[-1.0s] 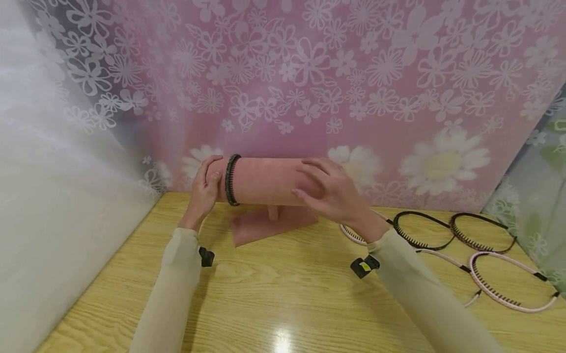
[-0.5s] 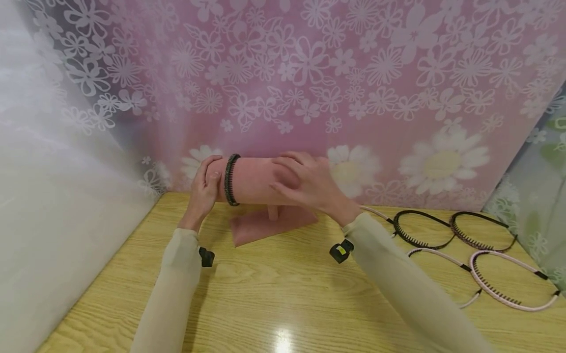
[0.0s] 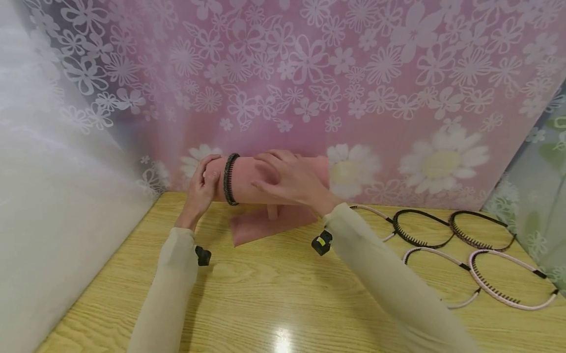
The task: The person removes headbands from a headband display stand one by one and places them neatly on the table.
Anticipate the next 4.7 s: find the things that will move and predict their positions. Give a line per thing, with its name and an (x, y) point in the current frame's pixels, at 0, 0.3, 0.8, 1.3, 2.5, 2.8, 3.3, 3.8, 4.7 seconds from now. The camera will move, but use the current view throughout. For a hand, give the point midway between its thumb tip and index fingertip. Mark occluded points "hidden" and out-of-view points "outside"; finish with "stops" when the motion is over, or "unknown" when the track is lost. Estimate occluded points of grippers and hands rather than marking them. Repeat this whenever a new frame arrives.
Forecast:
black toothed headband: (229, 179) (229, 179) (229, 179) (229, 179) (237, 180) (241, 179) (243, 181) (247, 180) (259, 181)
right hand: (260, 172) (251, 171) (238, 170) (234, 172) (242, 166) (246, 163) (246, 169) (252, 170) (263, 170)

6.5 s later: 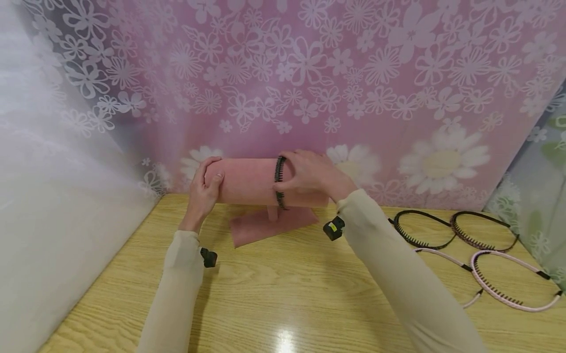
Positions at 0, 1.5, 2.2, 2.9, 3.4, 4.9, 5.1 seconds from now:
black toothed headband: (279, 182) (298, 182) (306, 183) (316, 184) (322, 184) (332, 179) (338, 179)
right hand: (283, 172) (302, 172) (309, 173) (318, 173) (322, 172) (339, 191) (343, 194)

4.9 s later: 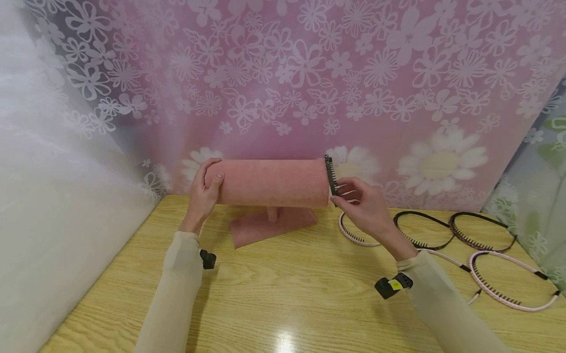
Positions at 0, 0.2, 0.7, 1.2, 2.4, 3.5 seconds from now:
black toothed headband: (332, 179) (337, 180) (350, 196) (359, 225) (367, 273) (366, 270)
right hand: (339, 192) (342, 194) (351, 213) (354, 243) (354, 292) (357, 287)

